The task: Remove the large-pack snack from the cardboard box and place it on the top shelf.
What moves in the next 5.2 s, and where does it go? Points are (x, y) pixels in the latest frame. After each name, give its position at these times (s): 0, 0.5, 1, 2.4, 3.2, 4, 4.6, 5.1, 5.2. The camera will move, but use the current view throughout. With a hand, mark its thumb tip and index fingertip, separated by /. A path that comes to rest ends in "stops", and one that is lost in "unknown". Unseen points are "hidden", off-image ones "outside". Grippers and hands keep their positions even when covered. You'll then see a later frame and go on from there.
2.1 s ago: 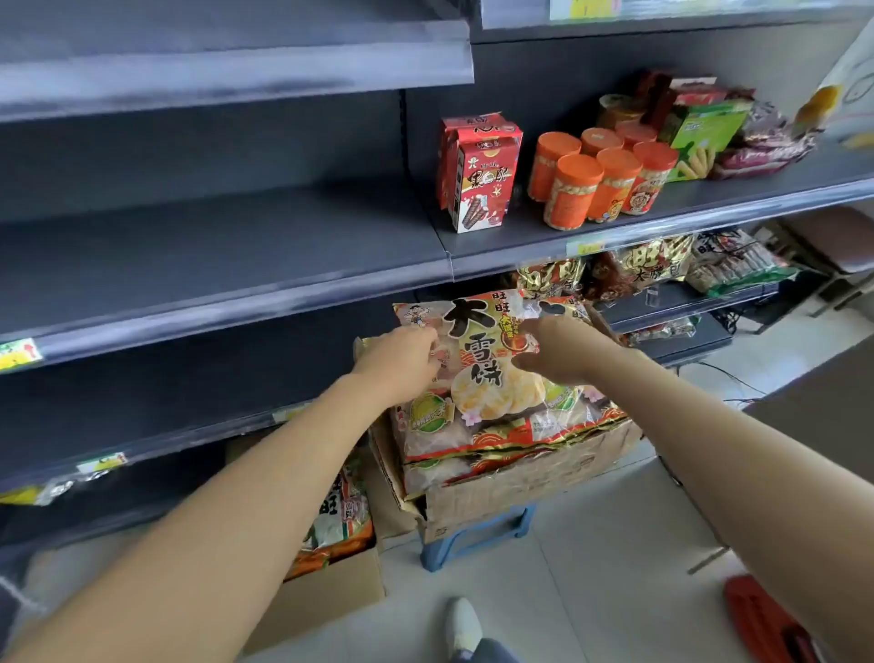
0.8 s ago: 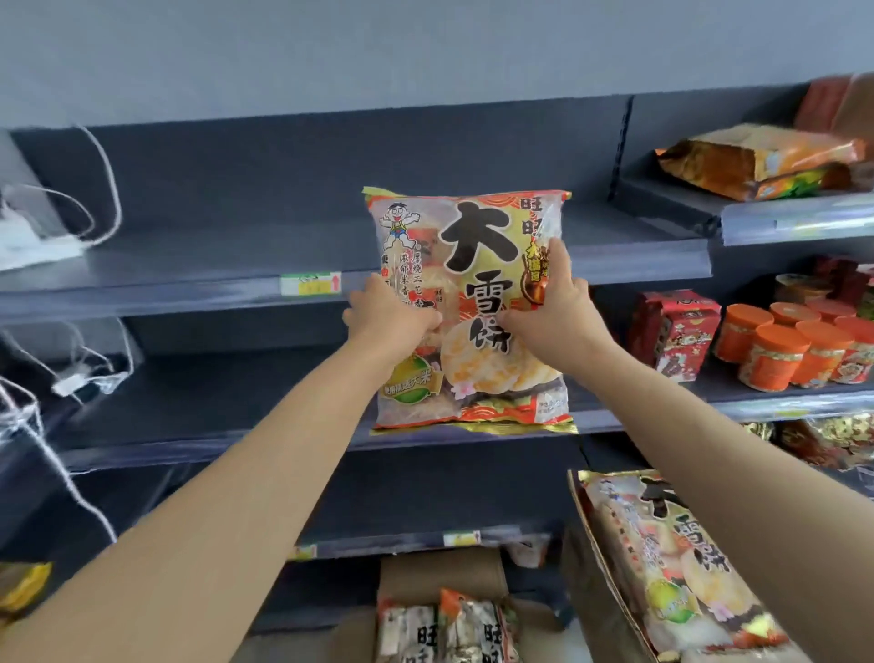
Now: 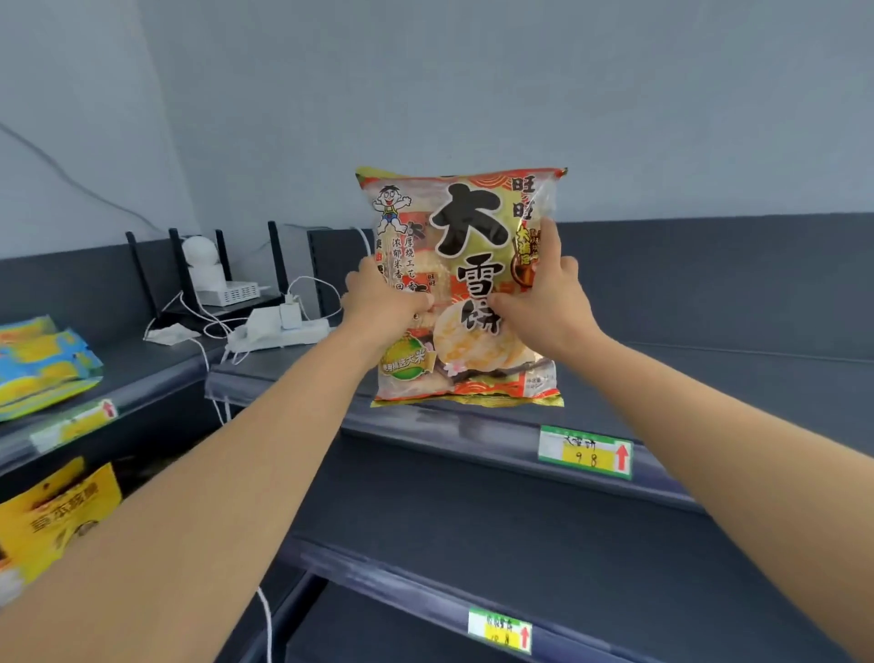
large white rice cracker bag: (464, 287) (404, 278) (408, 288) hidden hidden hidden hidden (407, 286) (407, 286)
left hand: (441, 295)/(393, 269) (381, 292)/(369, 264) (383, 287)/(376, 263) outside outside outside outside outside outside/(774, 414)
right hand: (491, 291)/(541, 212) (420, 285)/(448, 233) (426, 291)/(449, 245) outside unknown

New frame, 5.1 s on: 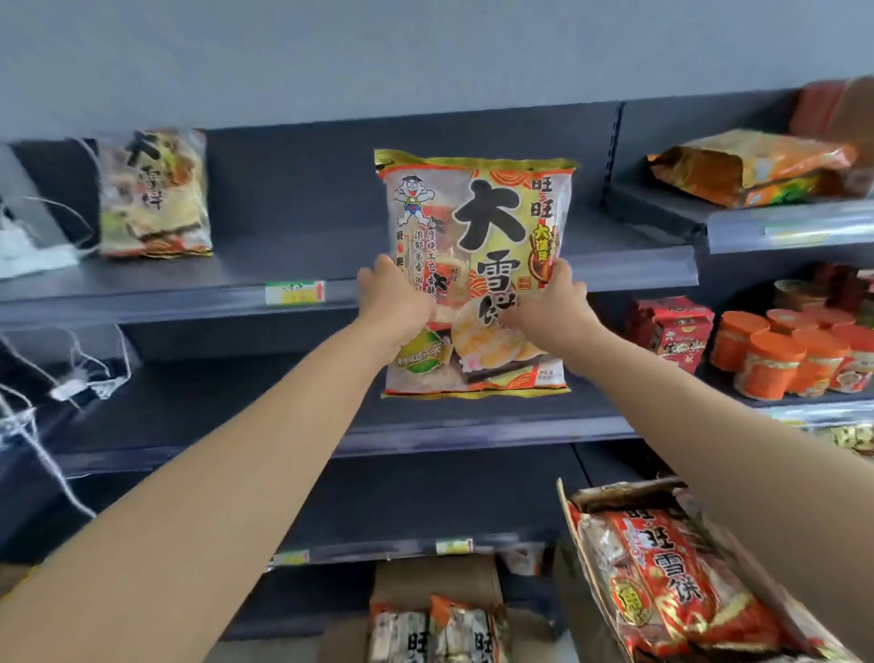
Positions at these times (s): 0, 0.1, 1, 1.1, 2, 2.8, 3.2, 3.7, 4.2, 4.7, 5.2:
large white rice cracker bag: (475, 276) (428, 240) (263, 152) (259, 152) (266, 173) (258, 170) (256, 172) (257, 169) stops
left hand: (427, 305)/(392, 261) (374, 272)/(339, 226) (219, 181)/(192, 139) (215, 181)/(194, 142) (226, 167)/(224, 171) (229, 175)/(229, 170) (217, 175)/(221, 170) (235, 181)/(223, 149) (250, 184)/(224, 144) (240, 192)/(229, 146) (251, 188)/(266, 178)
right hand: (504, 303)/(544, 260) (453, 268)/(497, 223) (294, 183)/(315, 137) (285, 184)/(310, 139) (270, 171)/(296, 159) (280, 181)/(294, 168) (281, 187)/(289, 179) (280, 188)/(285, 180) (291, 206)/(275, 197) (289, 188)/(286, 181) (300, 200)/(302, 194)

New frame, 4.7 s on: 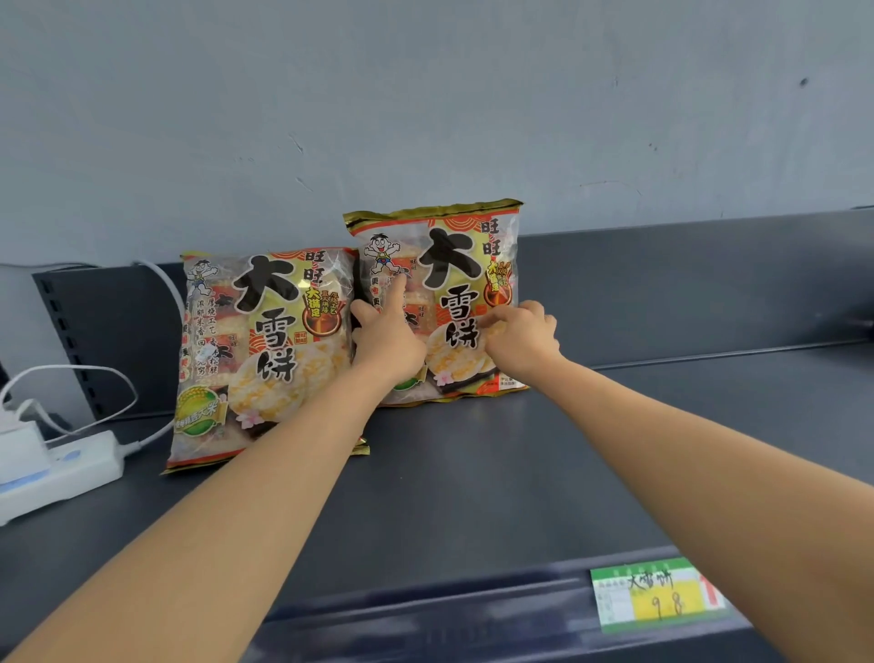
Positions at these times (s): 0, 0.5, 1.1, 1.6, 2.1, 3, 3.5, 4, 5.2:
large white rice cracker bag: hidden hidden outside outside outside outside outside outside (654, 292)
left hand: (414, 342)/(398, 272) (488, 352)/(502, 331) outside unknown
right hand: (493, 334)/(475, 320) (565, 366)/(546, 350) outside unknown

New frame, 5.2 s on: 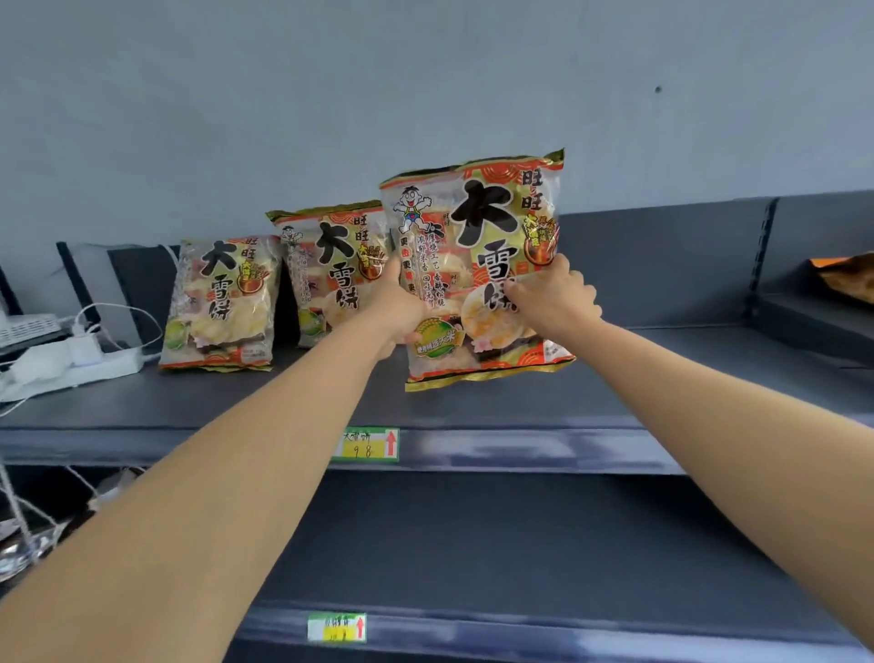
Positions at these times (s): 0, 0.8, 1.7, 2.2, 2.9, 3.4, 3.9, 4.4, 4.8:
large white rice cracker bag: outside outside outside outside outside outside outside (706, 368) (627, 244)
left hand: (424, 311)/(398, 249) (428, 306)/(418, 271) (765, 478)/(805, 464) outside outside outside outside (625, 367)/(605, 317) (560, 281)/(536, 234)
right hand: (510, 278)/(556, 259) (485, 302)/(523, 285) (857, 461)/(872, 432) outside outside outside outside (767, 352)/(804, 392) (661, 259)/(706, 246)

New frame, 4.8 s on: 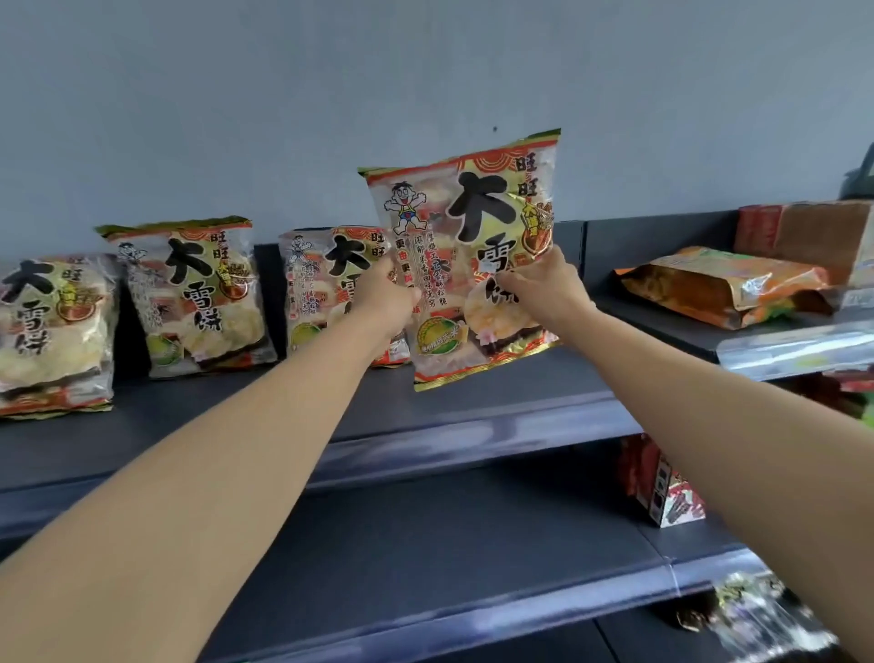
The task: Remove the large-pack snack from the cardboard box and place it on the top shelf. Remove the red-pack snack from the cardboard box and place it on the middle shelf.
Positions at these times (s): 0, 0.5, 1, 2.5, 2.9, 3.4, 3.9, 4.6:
large white rice cracker bag: (467, 260) (482, 278) (466, 277) hidden hidden hidden (474, 325) (474, 325)
red rice cracker bag: hidden hidden hidden outside outside outside outside (335, 659)
left hand: (416, 293)/(393, 250) (436, 290)/(424, 262) (438, 302)/(424, 282) outside outside unknown
right hand: (492, 272)/(529, 260) (497, 296)/(519, 281) (487, 309)/(501, 287) outside outside outside outside (392, 613)/(398, 608)

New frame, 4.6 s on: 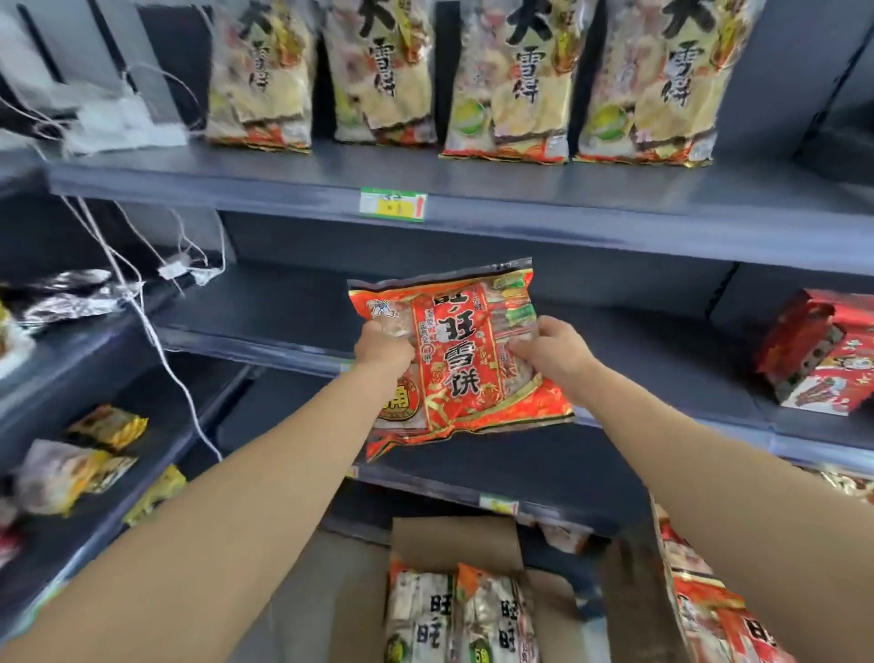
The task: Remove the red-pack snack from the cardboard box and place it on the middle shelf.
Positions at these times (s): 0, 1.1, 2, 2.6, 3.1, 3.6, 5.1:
red rice cracker bag: (457, 355) (280, 249) (288, 242) stops
red rice cracker bag: hidden hidden hidden hidden outside outside (305, 298)
left hand: (404, 348)/(383, 321) (255, 259)/(252, 229) (294, 287)/(308, 277) (727, 502)/(745, 500) outside/(870, 656) outside (253, 299)/(270, 310)
right hand: (507, 337)/(512, 336) (311, 267)/(316, 264) (328, 289)/(337, 275) (804, 528)/(797, 506) outside outside (352, 306)/(373, 296)

